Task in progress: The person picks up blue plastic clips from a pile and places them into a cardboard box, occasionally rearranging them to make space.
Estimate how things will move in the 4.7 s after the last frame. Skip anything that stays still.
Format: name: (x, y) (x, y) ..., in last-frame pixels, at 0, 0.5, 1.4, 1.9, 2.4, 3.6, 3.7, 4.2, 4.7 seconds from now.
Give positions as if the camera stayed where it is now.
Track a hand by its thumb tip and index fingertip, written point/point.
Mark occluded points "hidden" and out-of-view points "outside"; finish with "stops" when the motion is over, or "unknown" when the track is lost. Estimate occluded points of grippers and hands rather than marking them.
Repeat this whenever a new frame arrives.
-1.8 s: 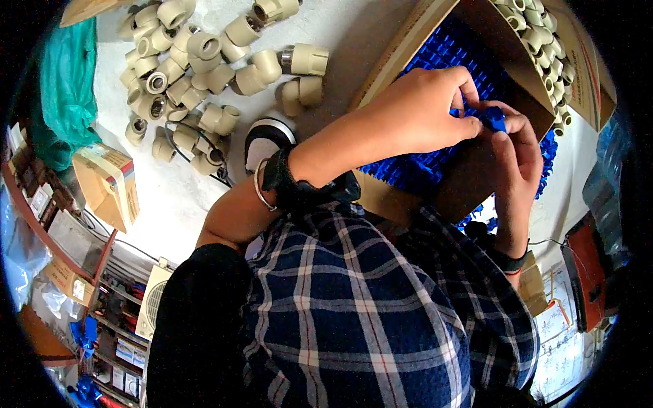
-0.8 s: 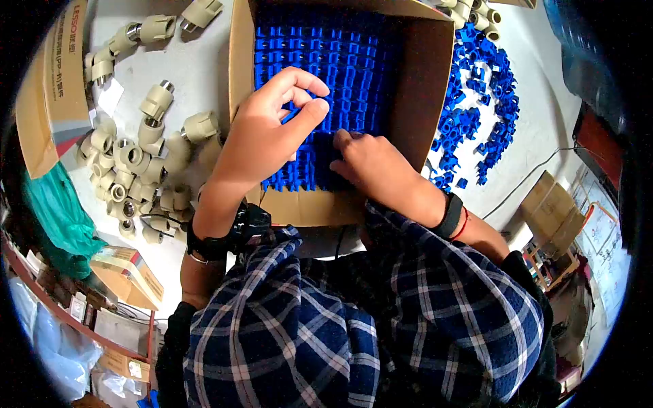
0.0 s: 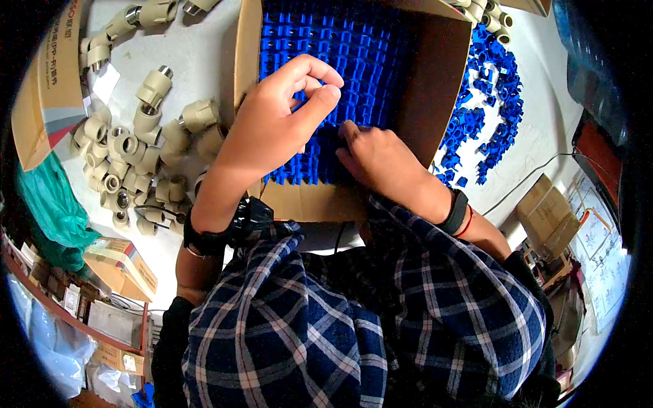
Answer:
blue plastic clip: hidden hidden (340, 112) (349, 92) (357, 99) hidden hidden hidden hidden
blue plastic clip: hidden hidden hidden hidden hidden hidden hidden (347, 143) (414, 93)
left hand: (335, 88)/(333, 84) (333, 80)/(338, 82) (325, 59)/(344, 85) (344, 92)/(336, 88) (343, 110)/(336, 101) (339, 123)/(327, 110) (341, 112)/(331, 97) (349, 105)/(354, 76) (429, 112)/(420, 64)
right hand: (343, 149)/(350, 134) (350, 148)/(356, 129) (337, 131)/(335, 94) (353, 104)/(341, 72) (366, 109)/(356, 93) (365, 150)/(359, 137) (365, 138)/(362, 123) (343, 127)/(345, 103) (445, 96)/(442, 85)

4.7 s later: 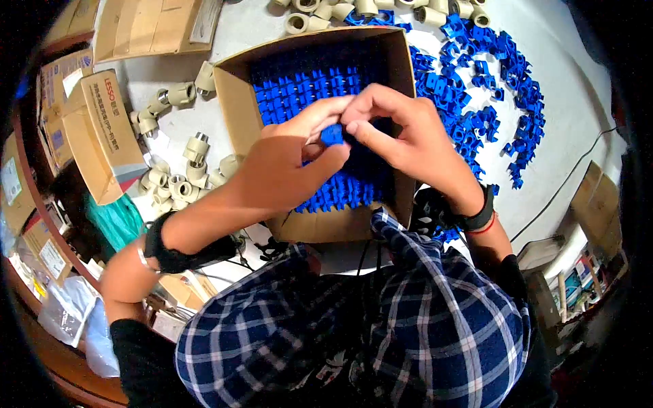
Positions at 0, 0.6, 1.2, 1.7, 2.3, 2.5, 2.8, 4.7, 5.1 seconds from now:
blue plastic clip: (332, 135) (354, 157) (367, 171) (366, 170) hidden hidden hidden hidden hidden
left hand: (340, 148)/(342, 103) (365, 176)/(361, 167) (373, 173)/(369, 169) (376, 178)/(371, 177) (369, 186)/(369, 168) (367, 186)/(364, 167) (366, 182)/(365, 167) (379, 160)/(377, 155) (365, 138)/(373, 129)
right hand: (357, 127)/(356, 117) (411, 109)/(415, 90) stops

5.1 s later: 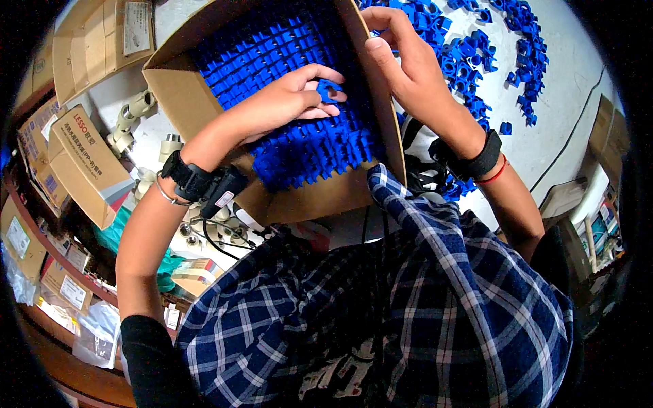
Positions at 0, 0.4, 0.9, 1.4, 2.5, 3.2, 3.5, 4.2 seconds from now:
left hand: (330, 89)/(341, 79) (330, 95)/(350, 88) (334, 104)/(343, 84) (341, 101)/(341, 83) (351, 133)/(348, 108) (357, 138)/(355, 118) (353, 141)/(358, 119) (360, 140)/(362, 121)
right hand: (365, 39)/(366, 13) (366, 40)/(367, 14) (366, 38)/(365, 14) (370, 41)/(366, 17) (370, 41)/(366, 17) (369, 38)/(365, 17) (370, 38)/(365, 17) (430, 72)/(428, 63)

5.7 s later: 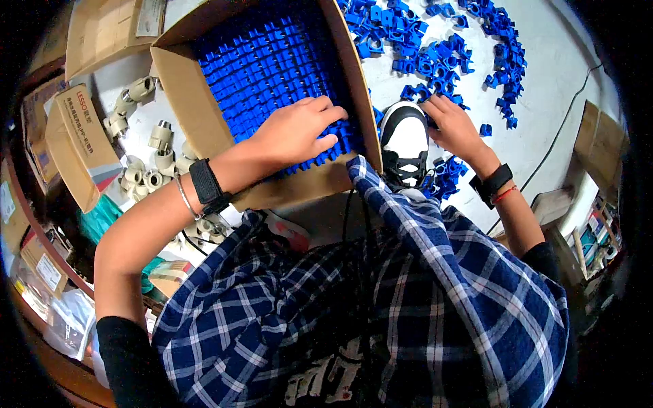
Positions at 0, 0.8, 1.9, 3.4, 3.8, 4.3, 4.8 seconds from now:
open cardboard box of blue clips: (273, 90) (273, 90) (264, 97) (215, 105) (227, 99) (245, 87) (238, 93)
left hand: (332, 134)/(339, 113) (323, 99)/(332, 67) (235, 129)/(235, 118) (195, 119)/(169, 107) (216, 145)/(214, 128) stops
right hand: (432, 124)/(422, 106) (388, 89)/(371, 70) (317, 64)/(312, 49) (271, 78)/(257, 63) (257, 20)/(250, 19) (374, 31)/outside (368, 22)/(372, 3)

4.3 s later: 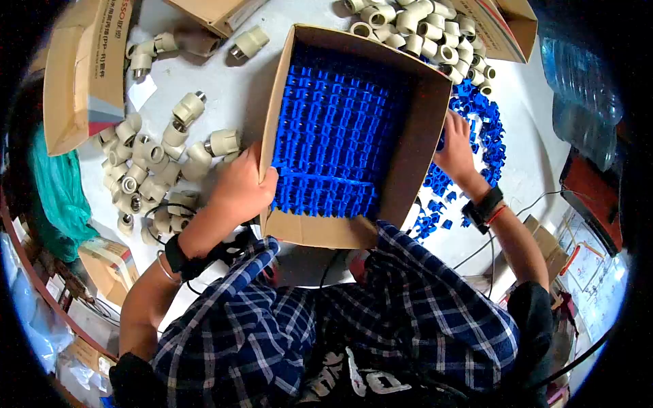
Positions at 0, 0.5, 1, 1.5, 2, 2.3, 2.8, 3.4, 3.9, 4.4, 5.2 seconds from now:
blue plastic clip: hidden (444, 134) (450, 122) (457, 107) (448, 121) (380, 134) (295, 157) hidden hidden hidden hidden
right hand: (427, 134)/(438, 105) (427, 125)/(438, 113) (432, 121)/(440, 110) (462, 108)/(458, 95) (435, 123)/(433, 110) (328, 168)/(314, 154) (300, 160)/(300, 149) (293, 172)/(293, 157) (292, 174)/(291, 160) (292, 171)/(294, 158) (431, 124)/(462, 95)

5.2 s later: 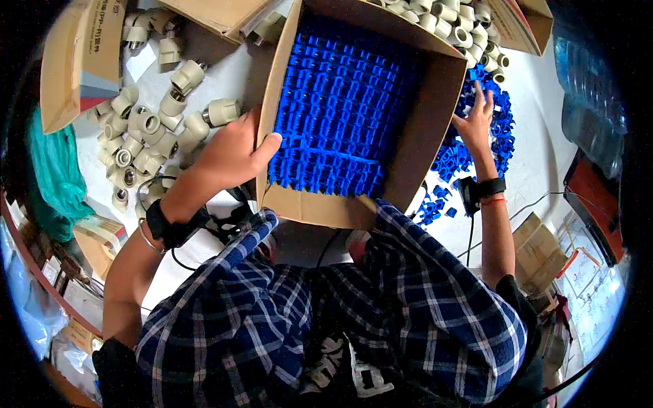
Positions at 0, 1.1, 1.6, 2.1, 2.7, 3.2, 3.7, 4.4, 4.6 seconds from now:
handful of blue plastic clips: hidden (463, 112) (479, 96) (307, 163) (326, 125) (316, 148) (322, 152) (314, 152) (314, 156)
left hand: (274, 133)/(273, 109) (276, 133)/(272, 120) (290, 89)/(301, 68) (298, 108)/(323, 119) (311, 101)/(332, 119) (313, 111)/(334, 127) (324, 115)/(340, 135) (314, 100)/(332, 123) (319, 106)/(331, 132)
right hand: (441, 106)/(474, 80) (454, 108)/(468, 97) (453, 101)/(471, 76) (310, 178)/(293, 152) (334, 126)/(334, 88) (324, 159)/(313, 130) (329, 165)/(318, 137) (318, 163)/(317, 126) (319, 172)/(317, 135)

